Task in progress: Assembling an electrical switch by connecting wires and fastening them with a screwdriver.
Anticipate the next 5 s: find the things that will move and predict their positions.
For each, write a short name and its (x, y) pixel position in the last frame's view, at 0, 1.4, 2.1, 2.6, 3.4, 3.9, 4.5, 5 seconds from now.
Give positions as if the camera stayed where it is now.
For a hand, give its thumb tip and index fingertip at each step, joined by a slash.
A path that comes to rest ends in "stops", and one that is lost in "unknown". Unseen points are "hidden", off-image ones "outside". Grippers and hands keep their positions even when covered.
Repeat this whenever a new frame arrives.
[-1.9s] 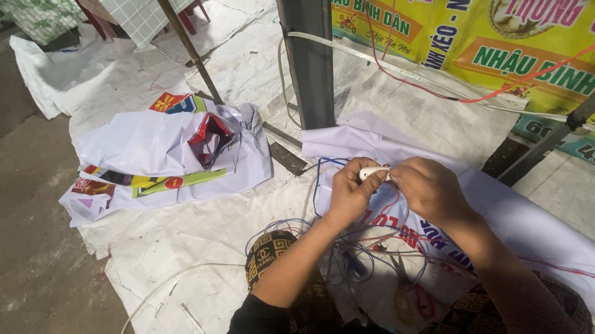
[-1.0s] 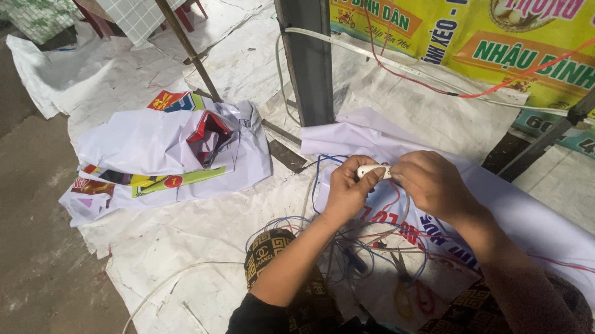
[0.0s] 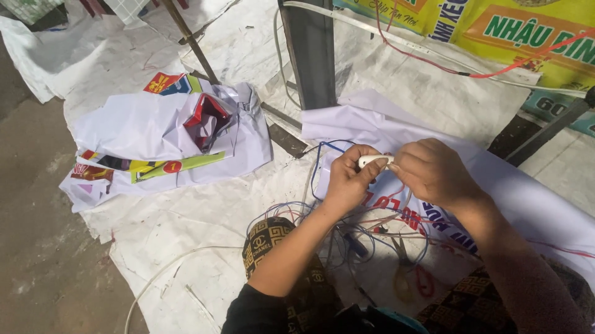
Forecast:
white electrical switch: (376, 161) (363, 166) (361, 168) (359, 170) (292, 155) (296, 163) (305, 163) (305, 159)
red wire: (395, 192) (386, 208) (391, 197) (379, 215) (332, 173) (332, 175) (337, 177) (343, 182)
blue wire: (319, 160) (309, 167) (306, 167) (305, 168) (295, 218) (298, 216) (304, 222) (303, 229)
left hand: (383, 162)/(379, 158) (370, 167)/(368, 163) (366, 169)/(365, 164) (363, 170)/(363, 165) (296, 153)/(293, 150) (300, 160)/(298, 157) (309, 161)/(307, 158) (307, 158)/(306, 154)
right hand: (393, 165)/(396, 167) (380, 174)/(383, 165) (377, 177)/(381, 166) (377, 171)/(375, 169) (373, 274)/(374, 272) (369, 275)/(366, 267) (352, 274)/(356, 270) (362, 262)/(351, 251)

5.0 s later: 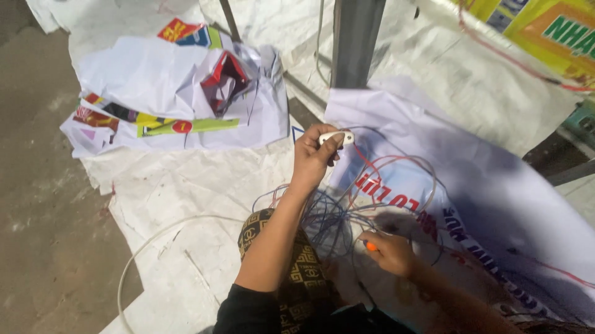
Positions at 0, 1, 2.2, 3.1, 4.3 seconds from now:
white electrical switch: (337, 139) (380, 153) (392, 173) (394, 173) (397, 171)
blue and orange screwdriver: (371, 243) (585, 252) hidden hidden (543, 215)
red wire: (374, 171) (401, 179) (411, 201) (406, 209) (422, 202)
blue wire: (324, 213) (317, 158) (328, 160) (325, 162) (334, 161)
left hand: (339, 138)/(337, 134) (384, 157)/(382, 148) (402, 178)/(396, 169) (404, 177)/(397, 170) (403, 172)/(401, 168)
right hand: (371, 251)/(361, 238) (554, 246)/outside (421, 182)/(414, 176) (417, 178)/(411, 178) (472, 179)/(480, 155)

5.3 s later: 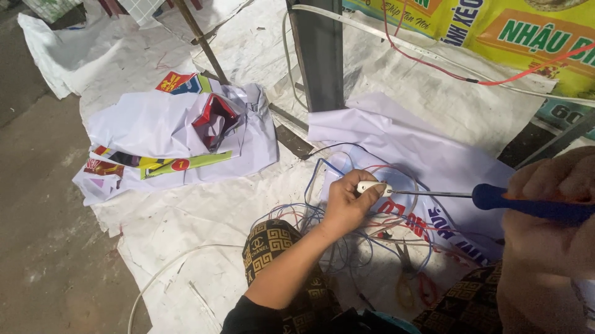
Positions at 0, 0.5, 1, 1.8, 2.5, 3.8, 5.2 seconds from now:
white electrical switch: (374, 188) (376, 191) (378, 193) (368, 183) (324, 153) (323, 153) (318, 152)
blue and orange screwdriver: (493, 198) (487, 199) (459, 210) (442, 197) (394, 193) (403, 187) (391, 193)
red wire: (400, 213) (401, 216) (402, 217) (390, 207) (363, 175) (355, 175) (354, 173)
blue wire: (314, 176) (315, 177) (315, 177) (310, 174) (277, 176) (275, 176) (271, 178)
left hand: (379, 190)/(377, 184) (382, 193)/(380, 189) (385, 194)/(380, 193) (375, 182)/(371, 181) (330, 154)/(325, 150) (328, 155)/(323, 147) (324, 153)/(317, 147)
right hand: outside/(571, 197) (587, 201)/(555, 187) (510, 219)/(531, 208) (482, 225)/(487, 202) (410, 225)/(426, 199) (433, 223)/(436, 197) (411, 226)/(423, 198)

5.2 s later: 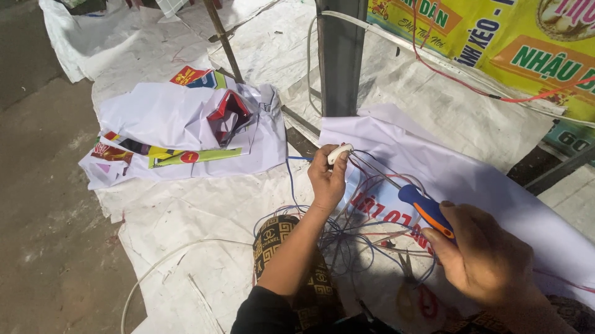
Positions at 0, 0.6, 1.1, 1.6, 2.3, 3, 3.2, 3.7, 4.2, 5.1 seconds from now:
white electrical switch: (339, 153) (341, 153) (342, 154) (342, 153) (346, 155) (348, 156) (350, 158) (353, 159) stops
blue and orange screwdriver: (414, 198) (412, 201) (413, 202) (412, 202) (415, 204) (418, 206) (421, 206) (423, 206) (424, 207) (434, 204)
red wire: (374, 177) (375, 178) (375, 179) (377, 178) (380, 179) (382, 180) (384, 180) stops
left hand: (345, 154)/(338, 148) (347, 155)/(339, 147) (348, 156)/(340, 148) (349, 155)/(341, 148) (351, 157)/(344, 147) (353, 159)/(347, 150) (355, 160)/(347, 151) (357, 162)/(351, 153) (359, 163)/(354, 155) (361, 164)/(355, 157)
right hand: (430, 232)/(448, 205) (434, 243)/(431, 217) (429, 236)/(437, 210) (425, 245)/(437, 214) (426, 236)/(439, 213) (431, 238)/(444, 218) (431, 236)/(446, 215) (435, 247)/(446, 220) (435, 246)/(447, 214) (452, 226)/(460, 214)

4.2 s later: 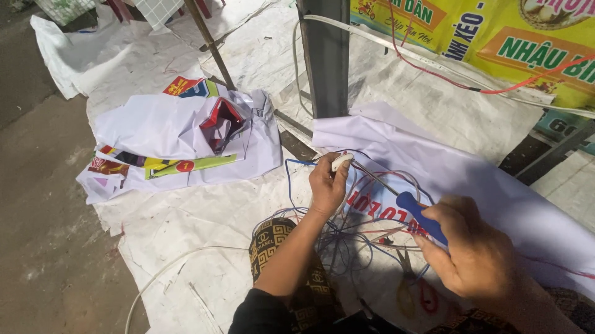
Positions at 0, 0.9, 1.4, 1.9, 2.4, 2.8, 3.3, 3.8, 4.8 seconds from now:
blue and orange screwdriver: (411, 204) (420, 200) (427, 199) (427, 199) (418, 203) stops
right hand: (424, 242)/(433, 210) (439, 221)/(445, 208) (458, 217)/(463, 207) (460, 219)/(463, 208) (438, 243)/(442, 215) (445, 245)/(441, 215) (437, 233)/(442, 208) stops

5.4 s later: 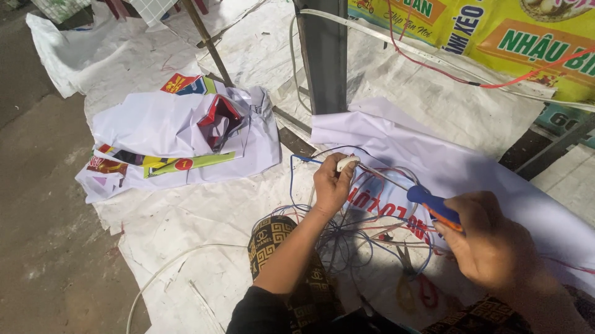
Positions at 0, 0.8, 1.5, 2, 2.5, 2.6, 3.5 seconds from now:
white electrical switch: (348, 162) (348, 164) (347, 163) (329, 164) (319, 180) (319, 181) (350, 190)
blue and orange screwdriver: (422, 197) (422, 197) (440, 188) (396, 217) (371, 265) stops
red wire: (380, 177) (380, 178) (380, 178) (362, 184) (348, 193) (346, 193) (376, 168)
blue wire: (292, 174) (292, 175) (293, 174) (288, 189) (290, 181) (286, 183) (295, 180)
left hand: (353, 164)/(349, 159) (353, 165)/(349, 160) (351, 164)/(348, 159) (323, 163)/(327, 160) (312, 177)/(314, 176) (315, 178)/(316, 178) (347, 188)/(348, 184)
right hand: (444, 236)/(448, 206) (446, 237)/(447, 208) (460, 204)/(481, 194) (404, 205)/(410, 210) (376, 259)/(377, 255) (365, 249)/(364, 247) (357, 192)/(357, 189)

